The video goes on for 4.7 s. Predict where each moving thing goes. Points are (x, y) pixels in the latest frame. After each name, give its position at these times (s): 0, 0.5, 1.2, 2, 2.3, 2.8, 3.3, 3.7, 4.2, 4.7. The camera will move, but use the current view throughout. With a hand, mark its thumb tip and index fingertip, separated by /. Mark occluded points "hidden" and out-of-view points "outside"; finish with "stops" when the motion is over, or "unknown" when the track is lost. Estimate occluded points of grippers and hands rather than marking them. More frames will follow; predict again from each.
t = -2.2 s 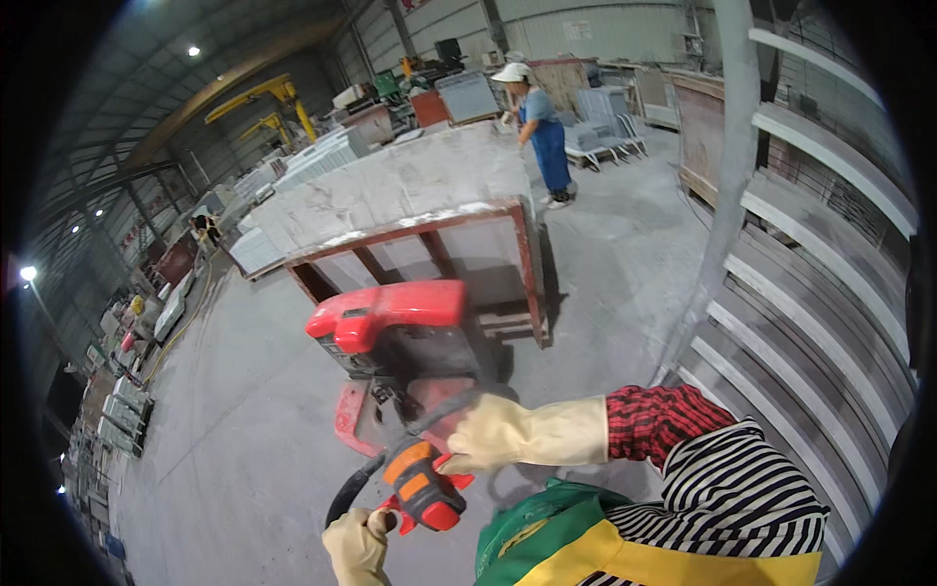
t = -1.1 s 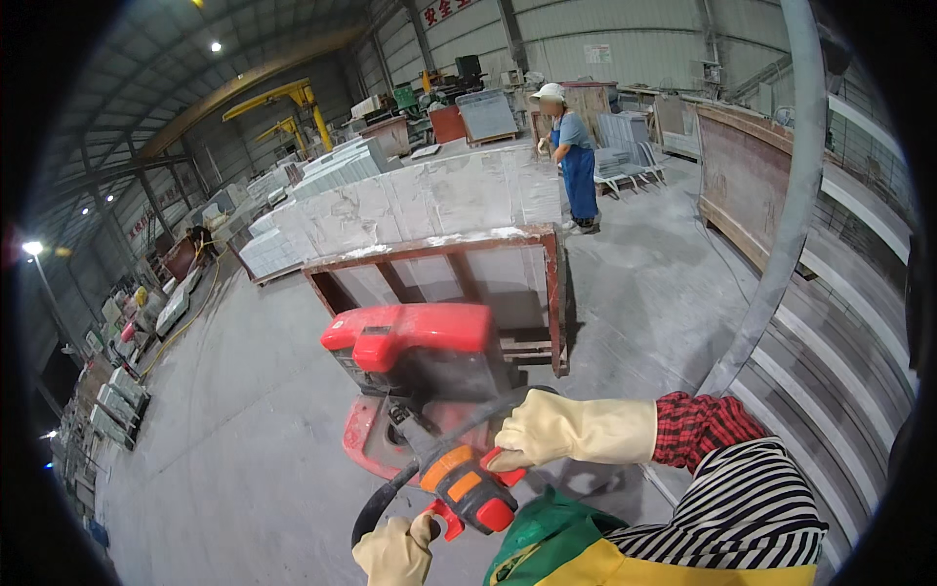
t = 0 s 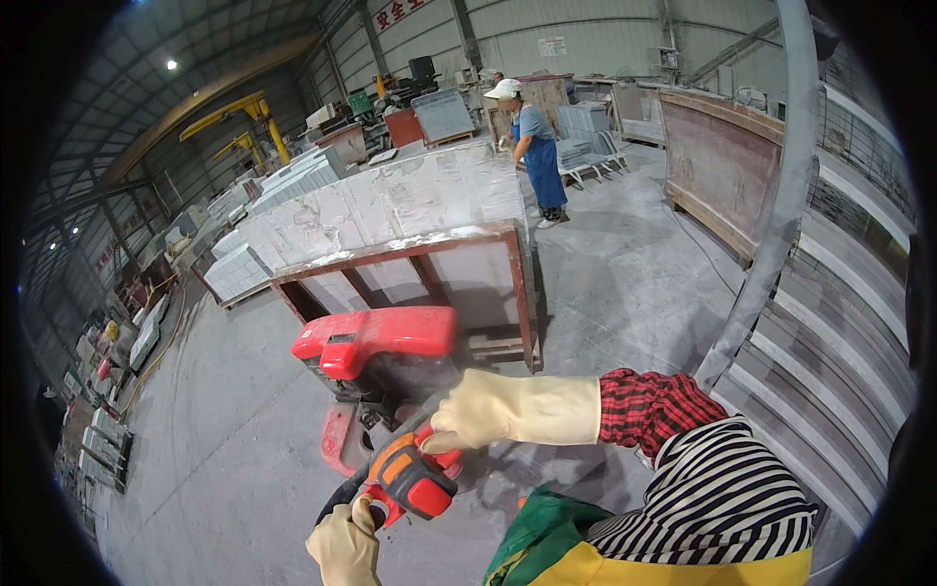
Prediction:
red electric pallet jack: (381, 378) (376, 375) (335, 391) (327, 394) (314, 398) (279, 397) (313, 371) (329, 354) (324, 347) (288, 340)
rust-red metal rack of stone slabs: (398, 242) (396, 247) (341, 282) (329, 311) (315, 323) (265, 337) (291, 293) (316, 266) (324, 257) (288, 264)
left hand: (356, 500)/(357, 514) (339, 494)/(340, 518) (346, 477)/(337, 494) (371, 480)/(365, 486) (344, 484)/(329, 488) (283, 450)/(282, 437) (255, 393)/(268, 381) (259, 378)/(273, 338) (239, 342)/(259, 308) (237, 328)/(252, 303)
right hand: (438, 448)/(456, 425) (412, 454)/(434, 431) (423, 427)/(412, 429) (422, 446)/(428, 441) (399, 467)/(404, 444) (359, 380)/(374, 386) (358, 304)/(374, 300) (276, 303)/(295, 279) (245, 330)/(256, 311) (280, 252)/(310, 241)

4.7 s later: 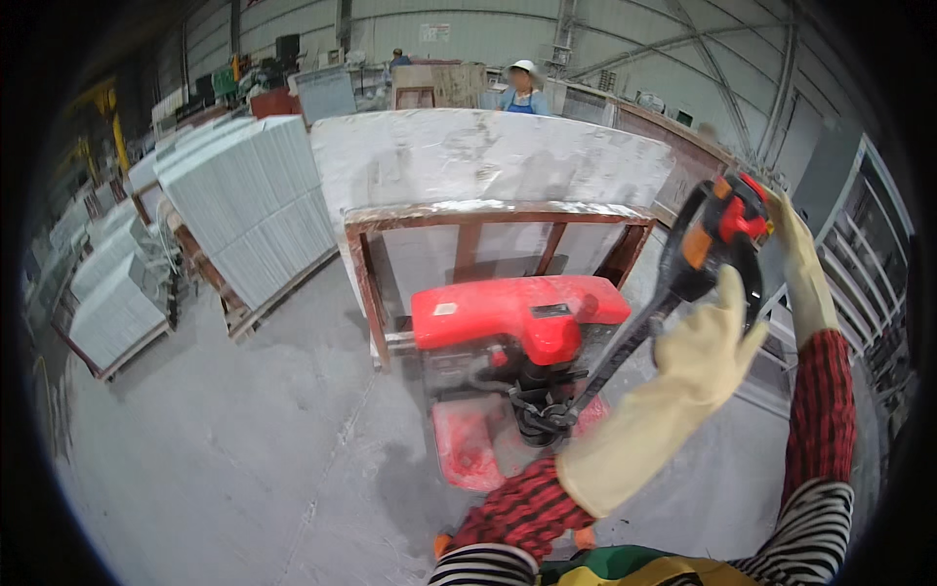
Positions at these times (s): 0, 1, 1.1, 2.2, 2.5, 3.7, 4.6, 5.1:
red electric pallet jack: (530, 374) (768, 391) (768, 387) (727, 337) (751, 347) (706, 413) (464, 447) (453, 419)
rust-red metal rack of stone slabs: (495, 209) (787, 291) (786, 290) (723, 238) (753, 247) (742, 295) (445, 289) (427, 268)
left hand: (753, 329)/(713, 274) (804, 420)/(787, 415) (797, 412)/(779, 413) (754, 458)/(732, 474) (781, 435)/(757, 459) (638, 572)/(609, 578) (570, 560)/(522, 549) (452, 529)/(434, 506)
right hand: (786, 199)/(766, 193) (782, 313)/(761, 328) (784, 314)/(763, 331) (780, 406)/(761, 404) (775, 417)/(758, 415) (709, 537)/(689, 541) (646, 531)/(650, 530) (547, 542)/(570, 540)

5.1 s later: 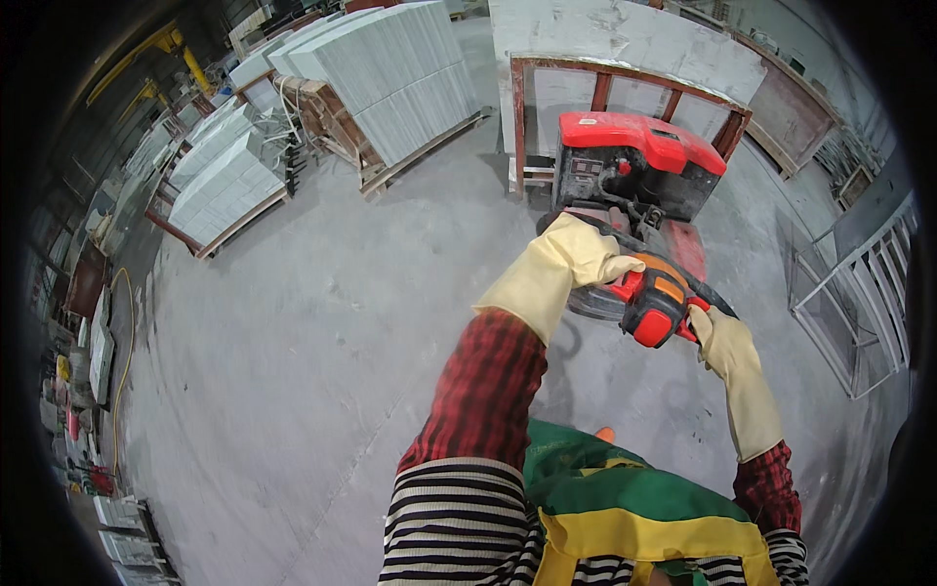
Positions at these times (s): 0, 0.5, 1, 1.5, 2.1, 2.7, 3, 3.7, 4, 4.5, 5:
red electric pallet jack: (637, 188) (585, 158) (571, 136) (592, 131) (623, 116) (662, 123) (661, 132) (681, 145) (699, 142) (697, 134) (699, 127)
rust-red metal rack of stone slabs: (630, 76) (573, 55) (555, 46) (570, 47) (595, 44) (635, 49) (635, 58) (655, 72) (680, 75) stops
left hand: (635, 272)/(611, 266) (570, 217)/(555, 217) (568, 204)/(556, 198) (589, 207)/(573, 201) (634, 176)/(608, 178) (642, 191)/(630, 187) (677, 203)/(653, 202) (703, 231)/(681, 232) (704, 221)/(681, 223) (709, 204)/(689, 207) (724, 192)/(706, 199)
right hand: (694, 310)/(703, 325) (618, 265)/(633, 288) (612, 255)/(622, 281) (632, 252)/(648, 271) (678, 227)/(689, 241) (691, 229)/(700, 244) (716, 245)/(721, 253) (734, 248)/(739, 253) (729, 236)/(732, 243) (735, 221)/(732, 220) (743, 203)/(743, 207)

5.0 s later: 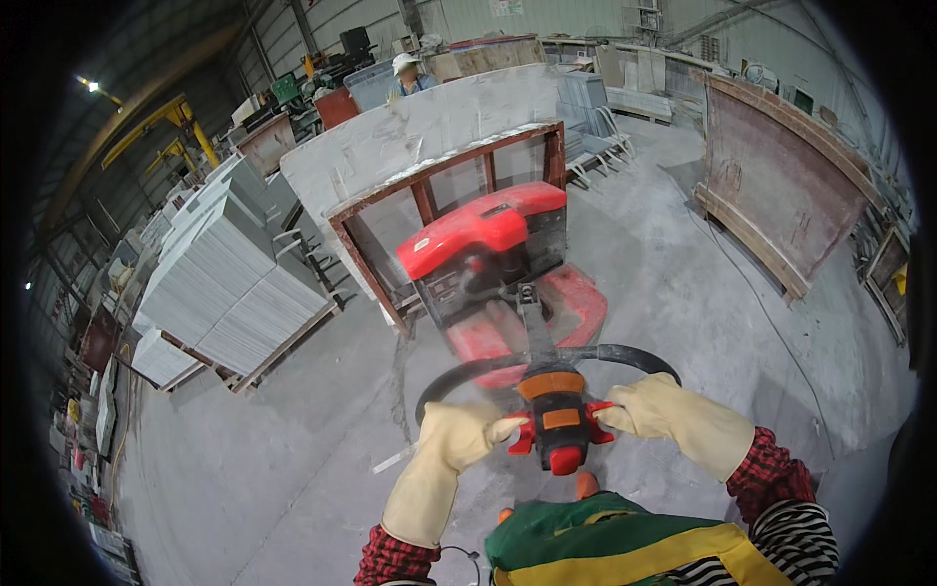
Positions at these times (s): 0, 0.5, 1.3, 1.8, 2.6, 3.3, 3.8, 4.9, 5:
red electric pallet jack: (498, 274) (532, 253) (569, 217) (571, 201) (558, 182) (531, 173) (550, 159) (500, 152) (489, 147)
rust-red metal rack of stone slabs: (432, 167) (478, 162) (532, 146) (536, 133) (526, 124) (495, 123) (524, 114) (483, 113) (472, 109)
left hand: (525, 422)/(498, 428) (546, 385)/(517, 396) (545, 329)/(519, 339) (557, 298)/(530, 315) (586, 251)/(570, 273) (615, 196)/(603, 213) (605, 189)/(600, 207) (509, 192)/(504, 206) (509, 183)/(505, 197)
right hand: (599, 417)/(620, 405) (611, 381)/(616, 370) (589, 334)/(584, 329) (605, 303)/(593, 298) (616, 250)/(609, 250) (629, 185)/(628, 185) (614, 181)/(614, 181) (530, 177)/(534, 184) (528, 172)/(531, 178)

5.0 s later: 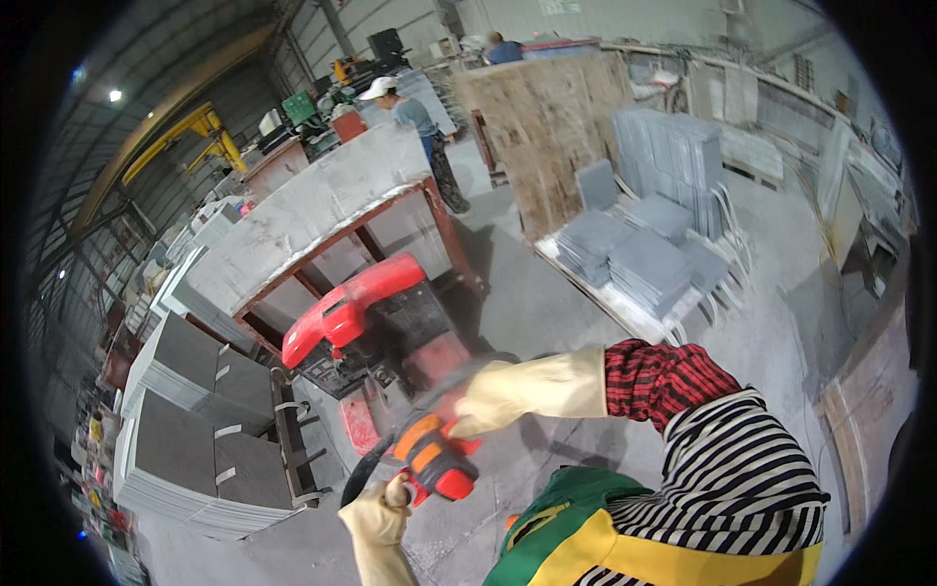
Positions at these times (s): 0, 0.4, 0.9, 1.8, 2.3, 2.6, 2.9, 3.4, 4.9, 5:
red electric pallet jack: (376, 343) (347, 322) (317, 326) (285, 291) (269, 291) (261, 286) (256, 295) (252, 296) (273, 257) (280, 251)
rust-red metal rack of stone slabs: (332, 234) (311, 222) (291, 245) (271, 226) (258, 233) (248, 231) (240, 246) (236, 251) (272, 206) (279, 199)
left hand: (400, 475)/(399, 487) (412, 416)/(403, 444) (390, 386)/(377, 411) (328, 334)/(318, 358) (313, 316)/(304, 337) (296, 313)/(288, 334) (283, 300)/(284, 322) (274, 293)/(279, 313) (273, 311)/(268, 319) (277, 314)/(275, 319)
right hand: (457, 436)/(478, 419) (458, 368)/(470, 354) (434, 346)/(446, 335) (371, 313)/(381, 303) (337, 292)/(354, 285) (323, 294)/(337, 286) (309, 283)/(328, 279) (294, 277)/(311, 274) (296, 301)/(306, 294) (297, 299)/(308, 293)

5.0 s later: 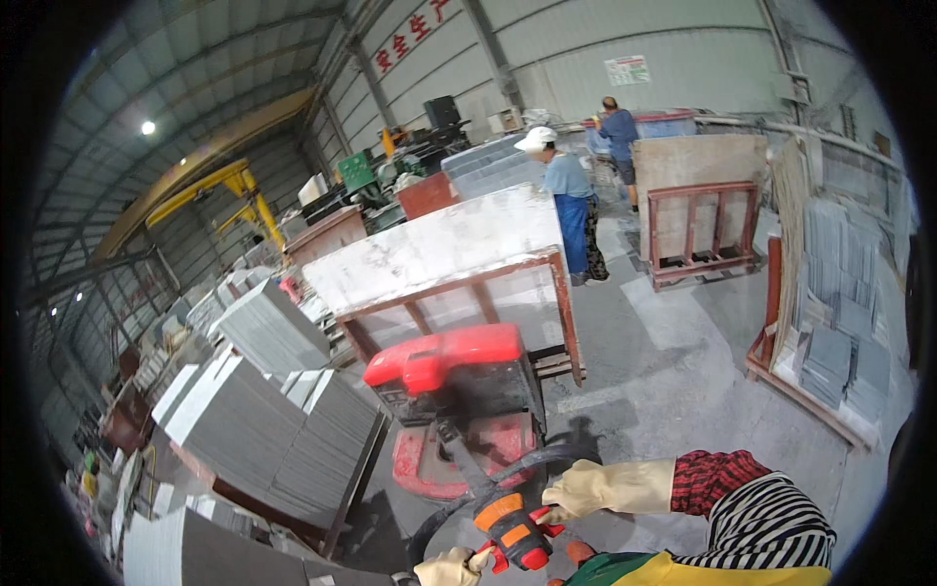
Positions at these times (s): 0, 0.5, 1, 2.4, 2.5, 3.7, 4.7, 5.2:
red electric pallet jack: (451, 403) (441, 389) (417, 368) (415, 343) (416, 341) (418, 339) (426, 334) (451, 329)
rust-red metal rack of stone slabs: (447, 275) (441, 282) (418, 286) (426, 280) (427, 280) (429, 273) (435, 266) (461, 246)
left hand: (486, 555)/(470, 559) (492, 508)/(467, 527) (481, 470)/(457, 484) (455, 448)/(419, 450) (453, 448)/(417, 450) (458, 438)/(424, 439) (461, 439)/(424, 444) (444, 448)/(417, 446)
right hand: (545, 523)/(552, 500) (536, 483)/(546, 464) (528, 449)/(533, 426) (501, 287)/(502, 257) (506, 263)/(511, 233) (504, 413)/(463, 385) (505, 414)/(464, 390) (504, 421)/(459, 401)

